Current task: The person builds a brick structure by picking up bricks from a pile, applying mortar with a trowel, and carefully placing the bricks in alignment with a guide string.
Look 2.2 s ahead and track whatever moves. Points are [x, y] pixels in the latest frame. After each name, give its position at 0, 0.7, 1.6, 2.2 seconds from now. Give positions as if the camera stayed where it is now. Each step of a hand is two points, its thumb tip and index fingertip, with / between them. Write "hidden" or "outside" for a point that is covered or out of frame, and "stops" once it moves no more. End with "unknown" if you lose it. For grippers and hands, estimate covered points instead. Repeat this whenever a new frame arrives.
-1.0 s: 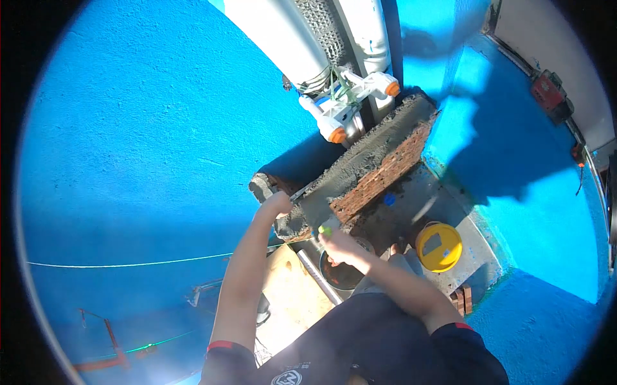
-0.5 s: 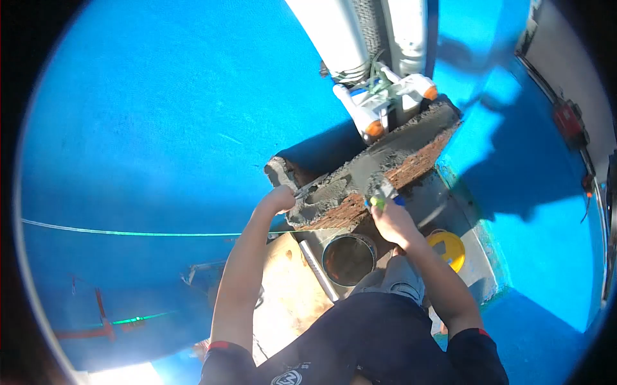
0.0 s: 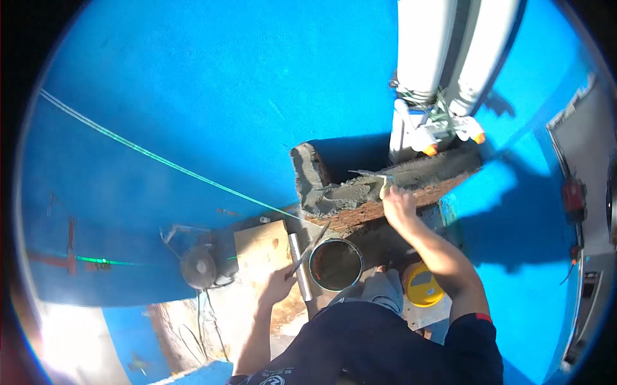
square trowel with green handle: [376, 176] [324, 204] [340, 234] [336, 231]
narrow steel brick knife: [308, 249] [289, 334] [287, 341] [306, 352]
left hand: [295, 279]/[295, 271] [289, 352]/[290, 354] [289, 360]/[289, 360] [306, 370]/[307, 368]
right hand: [389, 197]/[390, 191] [329, 224]/[338, 226] [362, 255]/[360, 251] [365, 246]/[361, 244]

